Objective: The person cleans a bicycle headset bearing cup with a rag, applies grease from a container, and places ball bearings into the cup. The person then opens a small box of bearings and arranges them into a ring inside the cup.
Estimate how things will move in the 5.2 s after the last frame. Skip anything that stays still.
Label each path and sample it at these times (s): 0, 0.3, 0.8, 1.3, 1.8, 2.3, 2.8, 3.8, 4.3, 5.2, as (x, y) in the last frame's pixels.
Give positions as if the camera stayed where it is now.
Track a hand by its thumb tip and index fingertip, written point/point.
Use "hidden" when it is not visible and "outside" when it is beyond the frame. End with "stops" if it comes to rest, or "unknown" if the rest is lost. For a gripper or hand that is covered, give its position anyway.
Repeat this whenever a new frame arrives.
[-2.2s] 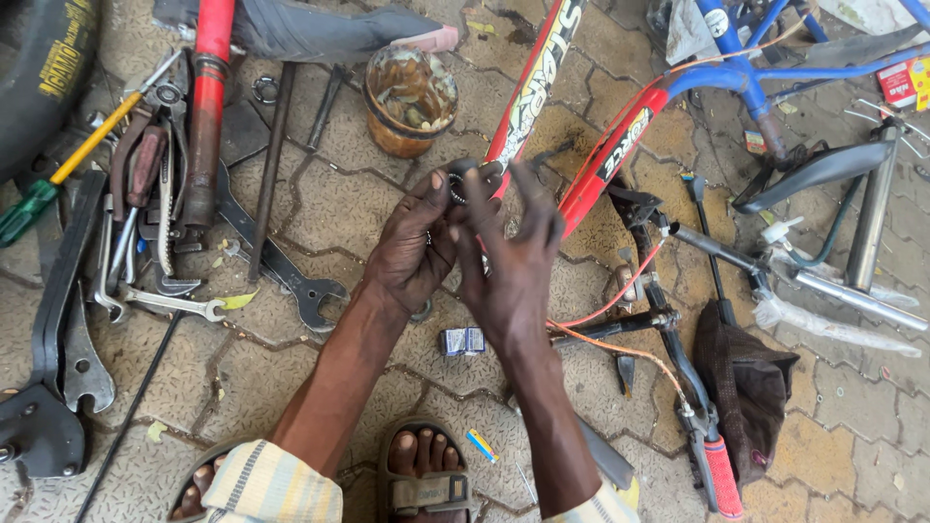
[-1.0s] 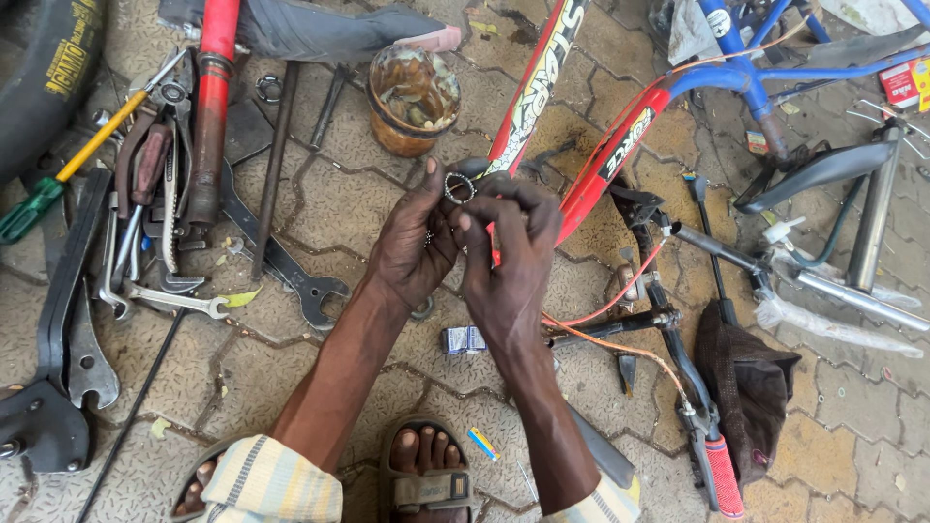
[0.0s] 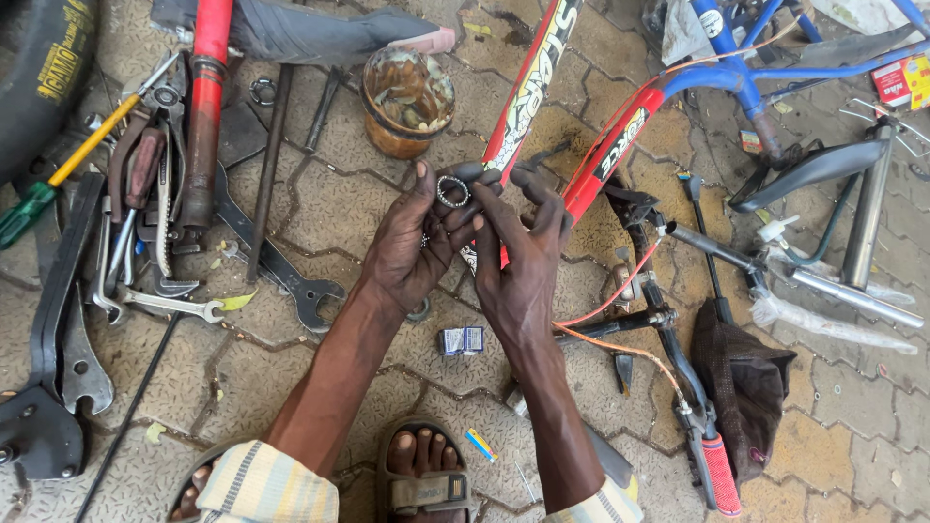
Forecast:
round metal bearing cup: (452, 192) (455, 193) (457, 192) (456, 190) (454, 189) (454, 200) (456, 197) (458, 214) (503, 234) (421, 278)
bunch of loose steel ball bearings: (426, 240) (429, 240) hidden hidden hidden (423, 241) (426, 245) (424, 248) (317, 203) (322, 224)
left hand: (417, 167)/(474, 170) (419, 169)/(476, 172) (423, 170)/(477, 173) (422, 167)/(480, 170) (424, 162)/(477, 157) (429, 175)/(451, 174) (438, 189)/(453, 173) (434, 183)/(481, 172) (346, 170)/(341, 97) (277, 142)/(350, 127)
right hand: (483, 226)/(482, 190) (469, 236)/(476, 203) (464, 242)/(467, 207) (431, 253)/(436, 235) (434, 251)/(439, 236) (471, 229)/(477, 219) (457, 223)/(466, 210) (447, 243)/(490, 163) (481, 247)/(524, 189) (415, 298)/(407, 250)

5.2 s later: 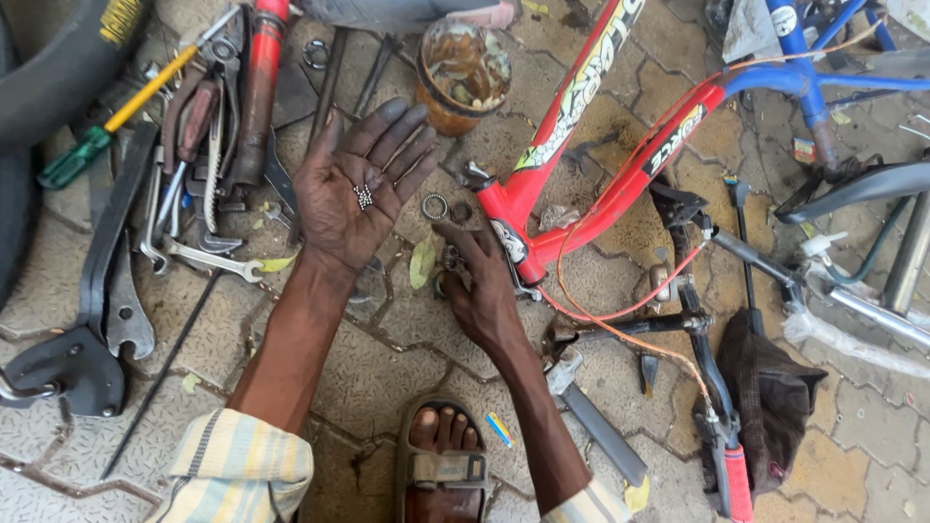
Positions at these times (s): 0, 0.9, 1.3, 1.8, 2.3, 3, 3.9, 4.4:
round metal bearing cup: (455, 259) (446, 283) stops
bunch of loose steel ball bearings: (363, 195) (380, 203) (366, 204) (385, 201) (418, 223) hidden hidden hidden
small blue and white cardboard box: hidden hidden hidden hidden (520, 244) (549, 206) (486, 198) (519, 213)
left hand: (328, 107)/(401, 98) (414, 165)/(415, 104) (388, 179)/(390, 110) (337, 122)/(418, 101) (403, 144)/(468, 138) (548, 233)/(544, 180) (475, 202)/(483, 168) (507, 220)/(520, 183)
right hand: (443, 278)/(440, 229) (438, 298)/(454, 283) (439, 301)/(454, 281) (450, 298)/(451, 285) (512, 271)/(538, 228) (541, 205)/(512, 198) (512, 230)/(498, 216) (534, 216)/(522, 197)

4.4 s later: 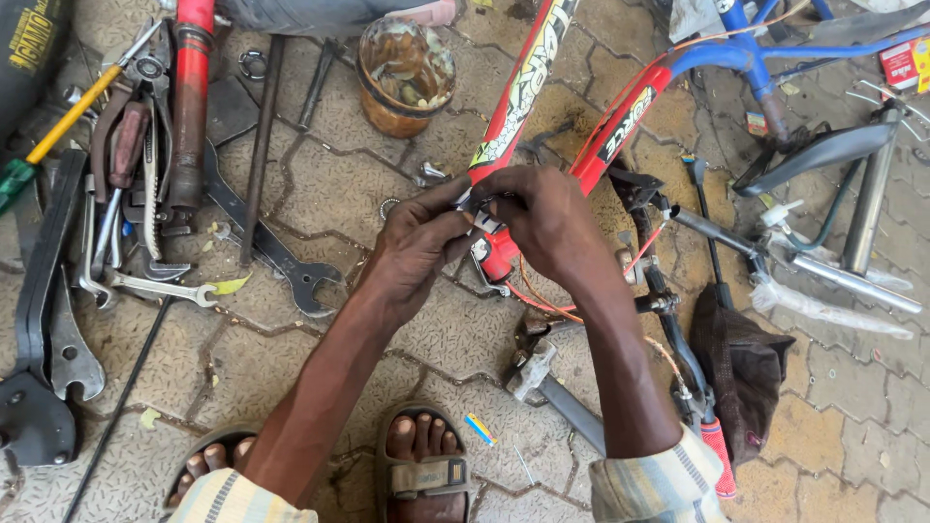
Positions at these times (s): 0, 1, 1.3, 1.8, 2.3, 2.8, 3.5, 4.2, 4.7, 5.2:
small blue and white cardboard box: (477, 211) (454, 199) (454, 199) (459, 196) (466, 203) (462, 214) (469, 225) (467, 221) (472, 240) (458, 240)
small clear plastic packet of bearings: (521, 211) (521, 211) (521, 211) (542, 183) (493, 212) (479, 219) (480, 221) (487, 215) (481, 231) (468, 230)
left hand: (468, 218)/(479, 179) (437, 210)/(449, 179) (440, 211)/(449, 177) (445, 212)/(450, 174) (467, 227)/(472, 182) (457, 227)/(459, 190) (467, 232)/(477, 204) (455, 223)/(464, 196) (462, 236)/(472, 208) (450, 227)/(462, 209)
right hand: (495, 211)/(482, 193) (548, 182)/(543, 152) (528, 193)/(538, 182) (553, 191)/(555, 162) (507, 205)/(505, 198) (499, 234)/(497, 209) (480, 241)/(498, 210) (500, 223)/(502, 219) (489, 240)/(492, 220) (476, 240)/(474, 224)

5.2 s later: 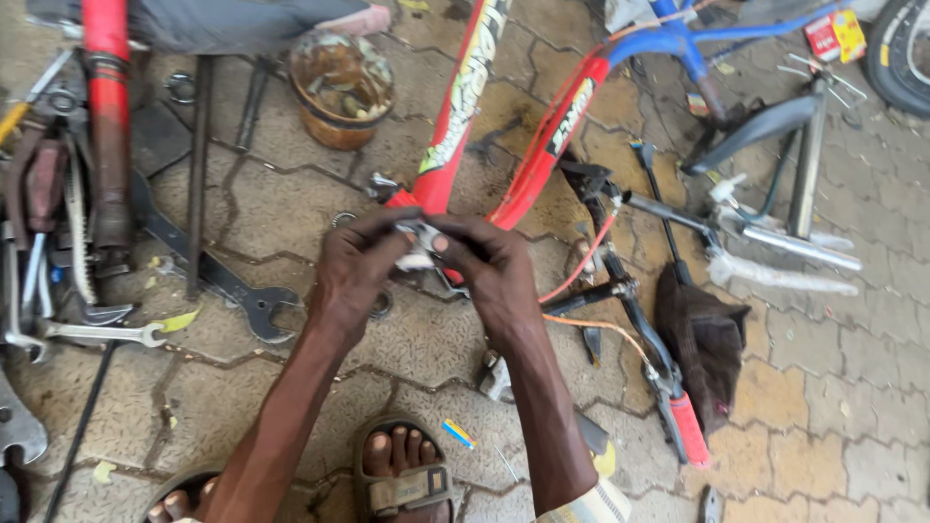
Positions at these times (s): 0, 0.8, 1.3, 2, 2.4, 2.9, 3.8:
small blue and white cardboard box: (418, 247) (428, 252) (430, 239) (436, 250) (436, 251) (439, 249) (432, 244)
left hand: (409, 236)/(419, 215) (445, 286)/(445, 234) (445, 265)/(432, 221) (439, 269)/(434, 243) (452, 270)/(440, 240) (444, 268)/(436, 237) (438, 256)/(424, 223)
right hand: (436, 246)/(432, 230) (448, 245)/(452, 224) (443, 267)/(443, 224) (464, 248)/(462, 230) (470, 248)/(462, 236) (476, 246)/(469, 230) (452, 246)/(453, 230)

